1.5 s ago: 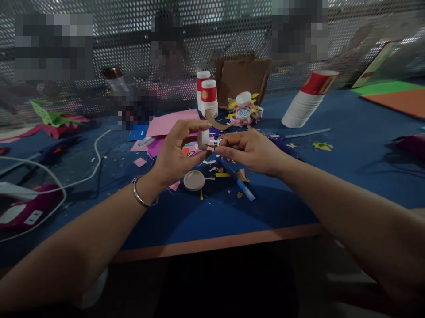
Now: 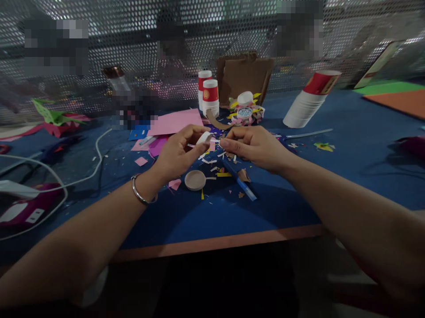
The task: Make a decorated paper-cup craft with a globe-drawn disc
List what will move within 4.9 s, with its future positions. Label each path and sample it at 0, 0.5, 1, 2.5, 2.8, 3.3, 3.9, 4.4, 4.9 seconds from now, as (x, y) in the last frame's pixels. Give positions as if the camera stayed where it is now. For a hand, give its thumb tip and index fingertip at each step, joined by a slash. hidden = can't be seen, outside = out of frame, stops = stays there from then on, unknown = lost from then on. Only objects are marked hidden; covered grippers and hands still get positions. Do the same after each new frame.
white paper cup base: (204, 140) (208, 162) (211, 168) (209, 149) (208, 148) (210, 154) (207, 151) (206, 147) (208, 158)
left hand: (212, 146)/(210, 137) (221, 162)/(214, 165) (228, 167)/(215, 173) (232, 159)/(218, 159) (228, 158)/(211, 163) (228, 156)/(212, 161) (217, 150)/(214, 151) (209, 145)/(211, 144) (209, 159)/(209, 150)
right hand: (214, 147)/(229, 152) (211, 159)/(222, 159) (214, 164)/(224, 161) (214, 152)/(229, 155) (215, 150)/(229, 156) (216, 147)/(233, 156) (217, 135)/(233, 150) (218, 136)/(230, 150) (215, 138)/(231, 151)

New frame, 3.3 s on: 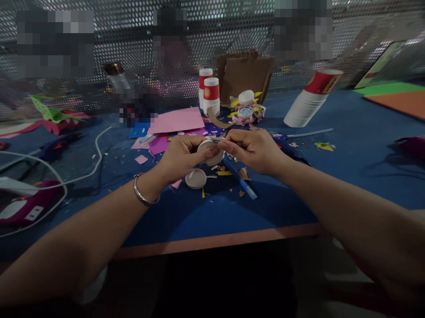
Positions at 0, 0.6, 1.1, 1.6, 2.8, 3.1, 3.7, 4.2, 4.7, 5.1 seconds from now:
white paper cup base: (211, 152) (208, 149) (207, 145) (209, 157) (191, 135) (193, 135) (207, 142) (211, 140) (211, 140) (211, 144)
white paper cup base: (196, 178) (196, 178) (196, 178) (196, 178) (195, 178) (198, 176) (212, 144) stops
small dark thread snips: (220, 140) (225, 142) (225, 143) (225, 144) (212, 179) (215, 172) (227, 129) (234, 127) (235, 131) (230, 132)
left hand: (229, 154)/(213, 159) (218, 148)/(215, 149) (210, 144)/(212, 143) (209, 158)/(209, 148) (192, 139)/(191, 125) (193, 140)/(193, 124) (210, 139)/(208, 131) (216, 147)/(210, 127) (214, 145)/(212, 130) (216, 146)/(216, 139)
right hand: (217, 145)/(234, 155) (219, 133)/(234, 149) (219, 134)/(231, 148) (216, 136)/(232, 150) (216, 184)/(201, 180) (207, 182)/(207, 180) (214, 145)/(223, 143) (216, 134)/(224, 135) (216, 134)/(221, 134) (214, 138)/(221, 138)

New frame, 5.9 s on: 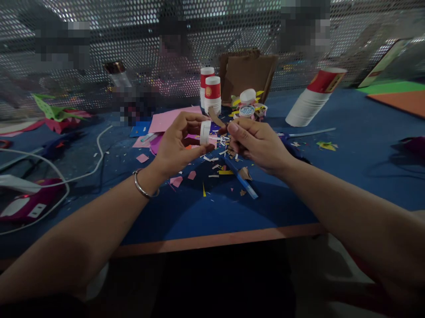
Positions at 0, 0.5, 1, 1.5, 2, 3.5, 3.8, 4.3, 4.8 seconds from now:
white paper cup base: (205, 133) (204, 131) (205, 132) (205, 134) (204, 135) (205, 139) (203, 143) (211, 163) (213, 161)
white paper cup base: (207, 133) (206, 131) (207, 132) (207, 134) (206, 135) (207, 139) (204, 143) (211, 164) (213, 162)
small dark thread snips: (230, 138) (218, 144) (219, 141) (219, 142) (221, 141) (223, 139) (222, 139) (227, 145) (231, 135)
left hand: (219, 150)/(206, 123) (212, 145)/(206, 122) (215, 147)/(209, 124) (214, 149)/(210, 125) (215, 148)/(209, 126) (206, 149)/(214, 130) (209, 144)/(205, 148) (221, 161)/(213, 167) (235, 158)/(217, 165)
right hand: (225, 122)/(230, 143) (211, 147)/(221, 155) (212, 145)/(221, 157) (212, 144)/(222, 158) (212, 147)/(228, 157) (215, 139)/(234, 152) (214, 143)/(231, 151) (213, 154)/(222, 157) (216, 154)/(226, 152)

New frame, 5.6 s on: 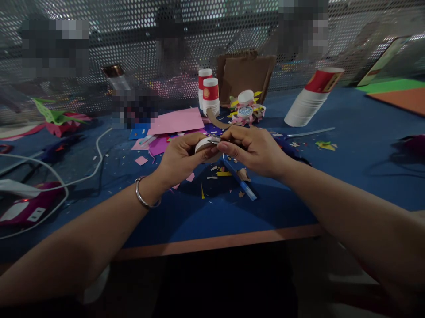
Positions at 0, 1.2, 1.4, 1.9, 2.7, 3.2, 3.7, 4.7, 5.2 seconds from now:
white paper cup base: (208, 146) (208, 150) (207, 148) (210, 151) (212, 155) (208, 144) (210, 157) (212, 161) (206, 144)
white paper cup base: (208, 145) (208, 149) (207, 148) (210, 150) (212, 155) (208, 143) (210, 156) (212, 161) (207, 144)
small dark thread snips: (220, 140) (227, 137) (224, 138) (228, 141) (228, 142) (232, 142) (227, 144) (229, 154) (225, 139)
left hand: (229, 154)/(209, 157) (230, 155)/(212, 157) (229, 157)/(214, 154) (225, 158)/(215, 153) (225, 162)/(210, 148) (223, 153)/(200, 143) (213, 165)/(204, 150) (212, 178)/(200, 166) (213, 163)/(197, 136)
right hand: (215, 147)/(222, 151) (221, 138)/(233, 146) (220, 137)/(230, 147) (214, 152)/(225, 147) (212, 155)/(219, 151) (214, 158)/(220, 147) (213, 164)/(220, 155) (217, 165)/(213, 158) (215, 147)/(215, 140)

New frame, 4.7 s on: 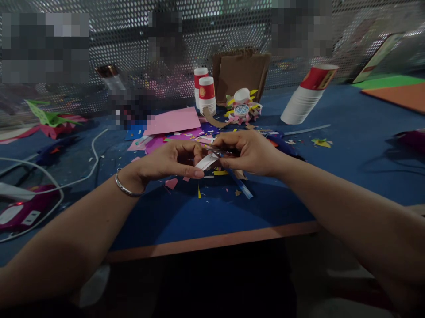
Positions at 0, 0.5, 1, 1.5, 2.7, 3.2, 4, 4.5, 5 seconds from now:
white paper cup base: (207, 161) (201, 144) (196, 135) (198, 136) (195, 138) (200, 142) (195, 143) (203, 160) (206, 165)
white paper cup base: (207, 161) (202, 144) (197, 135) (199, 136) (197, 138) (201, 142) (197, 143) (203, 160) (206, 165)
small dark thread snips: (224, 153) (220, 138) (217, 138) (216, 142) (216, 142) (216, 140) (216, 140) (220, 145) (224, 141)
left hand: (207, 177)/(195, 166) (209, 162)/(192, 136) (204, 150)/(202, 123) (207, 151)/(207, 127) (200, 147)/(206, 129) (206, 151)/(212, 133) (202, 151)/(205, 134) (214, 160)/(211, 161) (222, 164)/(215, 172)
right hand: (213, 164)/(209, 157) (209, 146)/(210, 139) (208, 146)/(210, 146) (209, 149)/(213, 152) (211, 148)/(216, 151) (208, 146)/(219, 152) (209, 146)/(220, 150) (206, 159)/(215, 153) (208, 162)/(218, 156)

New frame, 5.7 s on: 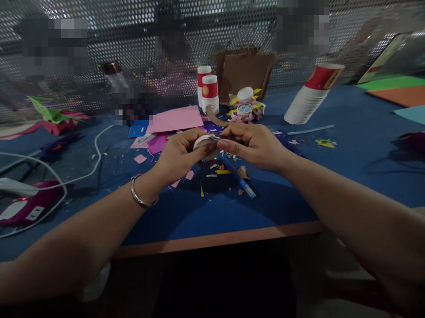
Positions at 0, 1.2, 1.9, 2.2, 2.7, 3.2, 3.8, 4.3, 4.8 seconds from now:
white paper cup base: (207, 144) (207, 145) (205, 146) (195, 140) (207, 146) (212, 149) (208, 150) (201, 165) (202, 165)
white paper cup base: (207, 143) (207, 144) (205, 146) (195, 140) (207, 146) (212, 149) (208, 150) (201, 165) (202, 165)
small dark thread snips: (218, 139) (223, 141) (230, 134) (222, 138) (222, 137) (230, 136) (227, 138) (225, 162) (227, 162)
left hand: (224, 148)/(212, 148) (231, 155)/(209, 157) (221, 146)/(209, 143) (209, 139)/(198, 136) (219, 145)/(206, 143) (219, 152)/(210, 144) (210, 154)/(206, 143) (202, 159)/(198, 160) (205, 158)/(201, 163)
right hand: (215, 146)/(222, 150) (214, 148)/(230, 152) (221, 126)/(237, 139) (214, 135)/(229, 146) (212, 140)/(224, 145) (212, 147)/(224, 144) (217, 147)/(229, 146) (225, 168)/(243, 169) (231, 167)/(246, 167)

